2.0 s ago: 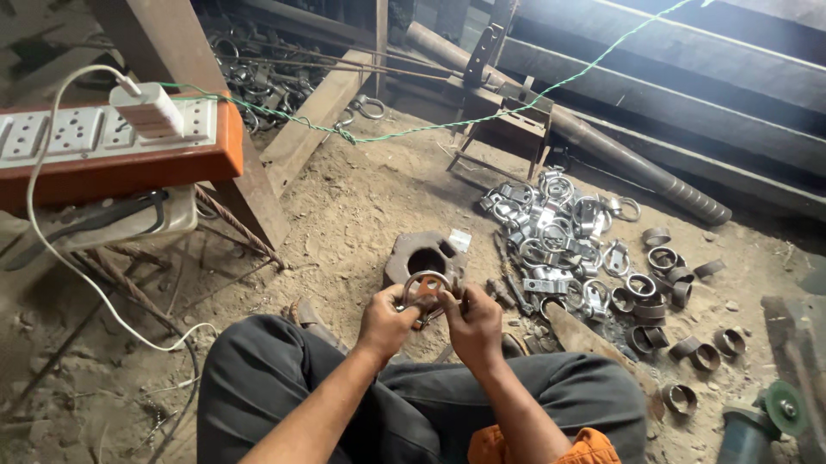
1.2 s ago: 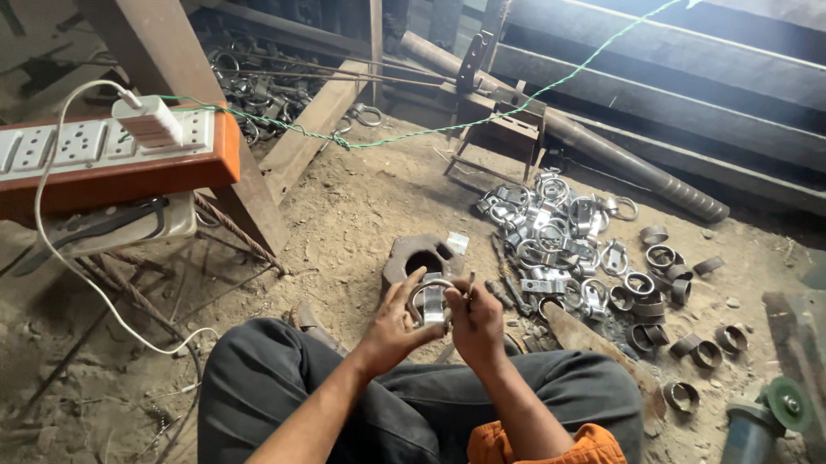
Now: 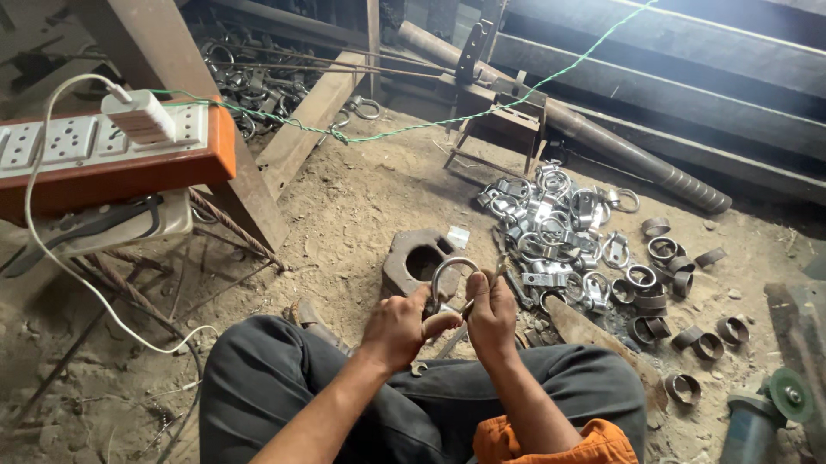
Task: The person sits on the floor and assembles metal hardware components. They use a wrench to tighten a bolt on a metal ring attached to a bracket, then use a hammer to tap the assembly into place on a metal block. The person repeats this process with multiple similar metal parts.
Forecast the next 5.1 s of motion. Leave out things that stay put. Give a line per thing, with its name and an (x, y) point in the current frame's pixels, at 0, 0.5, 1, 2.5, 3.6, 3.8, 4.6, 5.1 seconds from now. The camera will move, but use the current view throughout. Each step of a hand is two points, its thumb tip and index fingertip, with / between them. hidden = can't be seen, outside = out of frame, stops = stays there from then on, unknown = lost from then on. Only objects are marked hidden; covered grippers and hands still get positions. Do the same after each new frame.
shiny metal ring with bolted bracket: (448, 294) (434, 314) (435, 323) (422, 294) (392, 283) stops
small steel open-ended wrench: (488, 289) (477, 285) (463, 287) hidden (442, 305) (428, 316) (412, 324) (413, 321)
left hand: (459, 317)/(434, 299) (405, 274)/(423, 316) (429, 301)/(452, 299) (405, 282)/(422, 291) (384, 266)/(378, 264) (384, 270)/(380, 269) (364, 273)/(381, 285) (357, 269)/(376, 291)
right hand: (475, 275)/(466, 288) (469, 282)/(456, 291) (448, 284)/(439, 287) (483, 275)/(485, 282) (443, 313)/(430, 311) (432, 324)/(421, 322) (415, 336)/(409, 324) (417, 328)/(413, 314)

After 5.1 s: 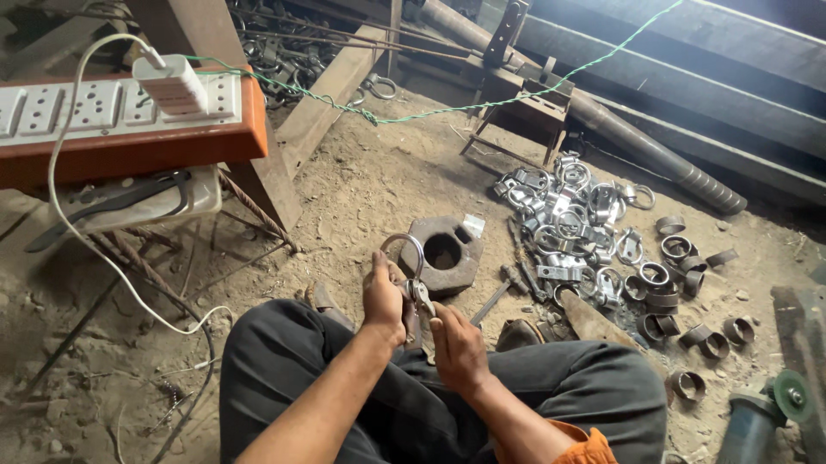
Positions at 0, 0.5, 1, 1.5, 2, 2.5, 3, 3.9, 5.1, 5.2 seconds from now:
shiny metal ring with bolted bracket: (408, 276) (415, 276) (422, 291) (418, 278) (418, 287) (408, 284) (414, 306) (391, 319) (484, 275) (504, 276)
small steel open-ended wrench: (430, 311) (445, 307) (477, 302) (488, 287) (474, 304) (502, 287) (467, 317) (482, 299) (580, 314) (579, 309)
left hand: (373, 255)/(392, 277) (384, 251)/(407, 267) (412, 263)/(433, 272) (393, 249)/(399, 242) (386, 256)/(430, 253) (381, 262)/(426, 266) (354, 245)/(420, 259) (388, 301)/(393, 292) (443, 224)/(477, 234) (471, 220)/(502, 234)
right hand: (435, 318)/(430, 303) (423, 324)/(427, 312) (451, 323)/(460, 310) (460, 303)/(470, 304) (471, 300)/(469, 305) (501, 292)/(486, 294) (469, 294)/(461, 314) (470, 309)/(464, 319) (590, 310)/(564, 300) (585, 307)/(559, 298)

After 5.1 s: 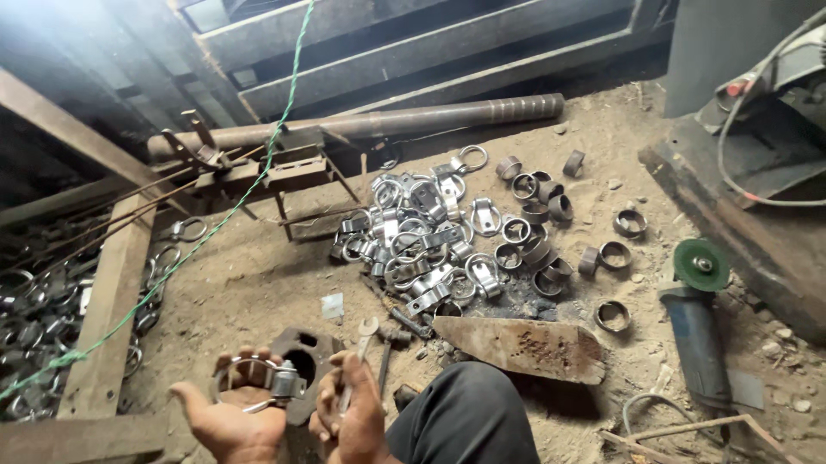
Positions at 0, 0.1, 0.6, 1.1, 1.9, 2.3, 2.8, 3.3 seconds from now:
shiny metal ring with bolted bracket: (268, 383) (283, 371) (279, 266) hidden hidden hidden hidden hidden
small steel open-ended wrench: (355, 363) (355, 357) (366, 350) (316, 399) (318, 382) (314, 386) stops
left hand: (170, 388)/(227, 357) (195, 361)/(249, 338) (276, 266)/(292, 256) outside outside outside outside outside
right hand: (358, 355)/(333, 362) (354, 354)/(332, 360) (351, 347)/(344, 352) (309, 360)/(306, 363) (311, 379)/(315, 372) (308, 384)/(311, 379) (306, 388)/(306, 384) (301, 393)/(310, 376)

